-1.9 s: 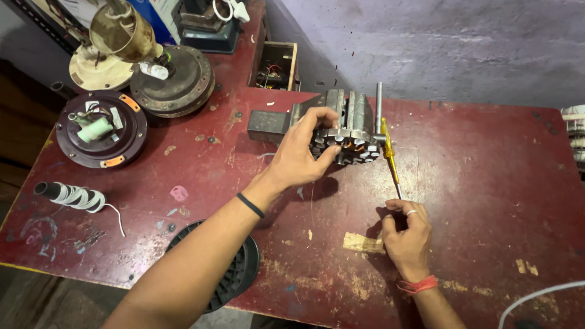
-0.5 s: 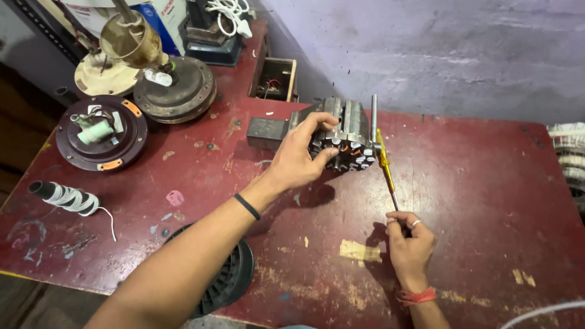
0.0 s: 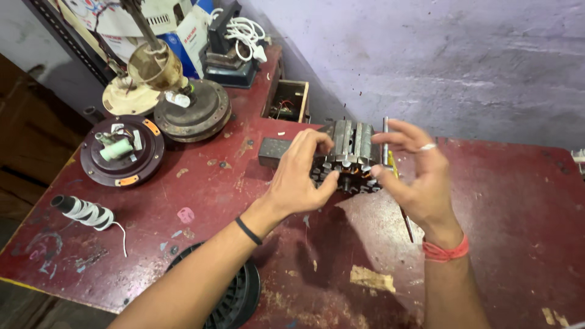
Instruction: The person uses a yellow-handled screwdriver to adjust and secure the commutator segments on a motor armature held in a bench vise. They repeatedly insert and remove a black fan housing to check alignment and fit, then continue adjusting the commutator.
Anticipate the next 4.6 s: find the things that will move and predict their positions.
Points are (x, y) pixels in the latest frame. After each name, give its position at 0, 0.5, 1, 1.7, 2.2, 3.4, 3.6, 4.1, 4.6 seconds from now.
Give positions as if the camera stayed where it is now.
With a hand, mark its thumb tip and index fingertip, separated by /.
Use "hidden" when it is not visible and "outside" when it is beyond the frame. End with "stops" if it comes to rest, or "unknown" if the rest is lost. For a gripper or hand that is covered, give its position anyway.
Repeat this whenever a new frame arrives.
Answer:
left hand: (334, 172)/(328, 147) (343, 173)/(321, 184) (333, 174)/(314, 184) (360, 223)/(340, 227) (342, 161)/(335, 156) (329, 164)/(325, 153) (329, 167)/(325, 156) (336, 166)/(325, 176) (350, 185)/(342, 201)
right hand: (377, 169)/(389, 128) (347, 166)/(351, 140) (354, 170)/(356, 142) (348, 184)/(341, 172) (351, 179)/(352, 166) (349, 174)/(347, 147) (347, 173)/(347, 148) (346, 173)/(345, 152) (346, 177)/(347, 155)

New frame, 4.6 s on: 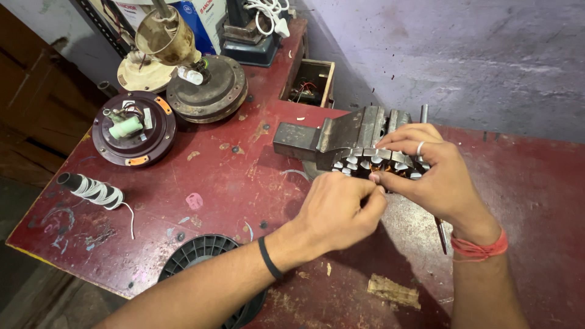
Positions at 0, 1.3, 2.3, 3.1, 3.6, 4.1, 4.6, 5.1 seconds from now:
left hand: (381, 189)/(369, 206) (384, 226)/(366, 232) (391, 284)/(358, 289) (366, 155)/(362, 185) (368, 159)/(361, 190) (368, 162)/(359, 185) (371, 168)/(361, 185) (360, 158)/(361, 194)
right hand: (375, 178)/(379, 152) (379, 171)/(384, 141) (373, 197)/(367, 179) (389, 172)/(388, 158) (395, 158)/(381, 140) (394, 194)/(372, 164) (392, 177)/(385, 141) (381, 164)/(378, 142)

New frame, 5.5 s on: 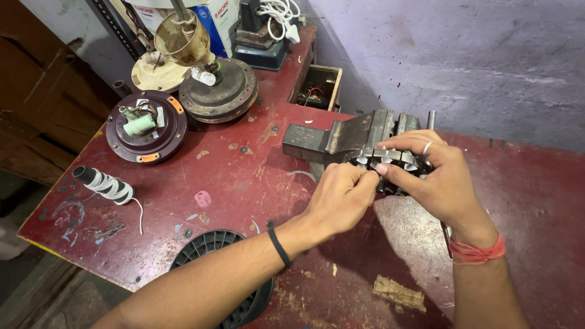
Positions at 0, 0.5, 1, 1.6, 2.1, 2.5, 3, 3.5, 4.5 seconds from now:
yellow-handled screwdriver: (441, 207) (441, 207) (441, 207) (441, 207) (437, 192) outside (570, 220) (529, 230) (510, 229)
left hand: (373, 170)/(365, 195) (387, 202)/(367, 217) (394, 221)/(367, 226) (372, 158)/(363, 154) (385, 171)/(386, 131) (385, 174)/(391, 138) (386, 171)/(390, 136) (388, 174)/(389, 141) (389, 173)/(391, 136)
right hand: (382, 170)/(385, 146) (391, 180)/(392, 152) (396, 183)/(397, 150) (464, 189)/(479, 175) (443, 239)/(437, 227) (466, 183)/(475, 177) (418, 190)/(419, 180) (415, 186)/(422, 183) (412, 184)/(420, 182)

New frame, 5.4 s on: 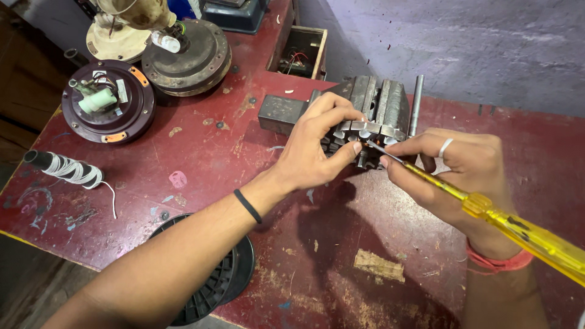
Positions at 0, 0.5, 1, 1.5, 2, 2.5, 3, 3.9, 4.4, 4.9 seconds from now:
yellow-handled screwdriver: (478, 207) (472, 207) (467, 206) (436, 212) (561, 182) (517, 145) (490, 56) (462, 46) (459, 48) (455, 45)
left hand: (356, 147)/(358, 121) (358, 145)/(359, 122) (363, 146)/(363, 123) (362, 145)/(365, 121) (363, 146)/(362, 122) (363, 145)/(361, 124) (367, 145)/(363, 125) (373, 146)/(368, 123) (370, 146)/(366, 125) (367, 149)/(363, 126)
right hand: (389, 161)/(391, 150) (385, 159)/(391, 153) (390, 160)/(397, 152) (378, 158)/(388, 152) (433, 129)/(438, 122) (423, 118)/(427, 102) (425, 90)/(408, 103) (397, 96)/(390, 109) (395, 96)/(389, 109) (392, 90)/(384, 105)

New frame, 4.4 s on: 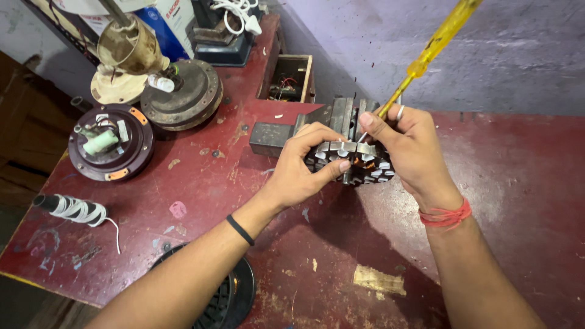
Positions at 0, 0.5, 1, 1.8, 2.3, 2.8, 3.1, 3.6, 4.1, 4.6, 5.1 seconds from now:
yellow-handled screwdriver: (418, 69) (411, 66) (379, 55) (445, 206) (423, 199) (407, 228) (435, 220) (446, 216) (444, 213) (433, 219) (437, 215)
left hand: (349, 164)/(343, 146) (347, 168)/(341, 147) (346, 167)/(341, 147) (331, 166)/(339, 147) (331, 167)/(341, 149) (341, 165)/(340, 147) stops
right hand: (367, 116)/(363, 128) (364, 111)/(359, 125) (350, 110)/(355, 128) (356, 179)/(361, 170) (353, 173)/(359, 166) (349, 184)/(351, 174) (372, 183)/(376, 168) (371, 187)/(373, 172) (371, 183)/(370, 168) (366, 188)/(367, 173) (371, 182)/(370, 169)

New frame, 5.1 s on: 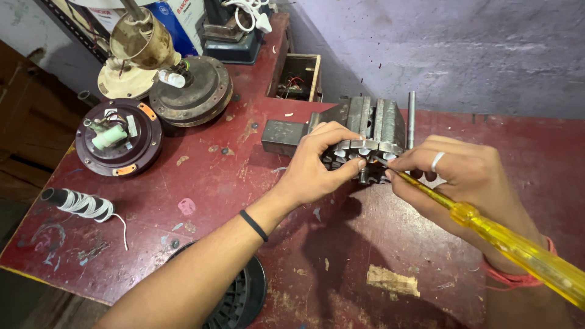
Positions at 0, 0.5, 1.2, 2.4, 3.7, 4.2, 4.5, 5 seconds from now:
yellow-handled screwdriver: (464, 215) (454, 218) (466, 211) (575, 245) (428, 227) (428, 227) (428, 227) hidden
left hand: (362, 164)/(360, 143) (362, 164)/(360, 143) (360, 166)/(363, 141) (362, 166)/(357, 141) (334, 163)/(357, 134) (364, 161)/(361, 137) (365, 161)/(357, 135) (380, 186)/(351, 176)
right hand: (394, 181)/(394, 168) (391, 182)/(396, 169) (391, 178)/(390, 169) (474, 206)/(473, 206) (371, 188)/(354, 176) (389, 167)/(387, 151) (386, 129)/(389, 121) (376, 136)/(378, 129)

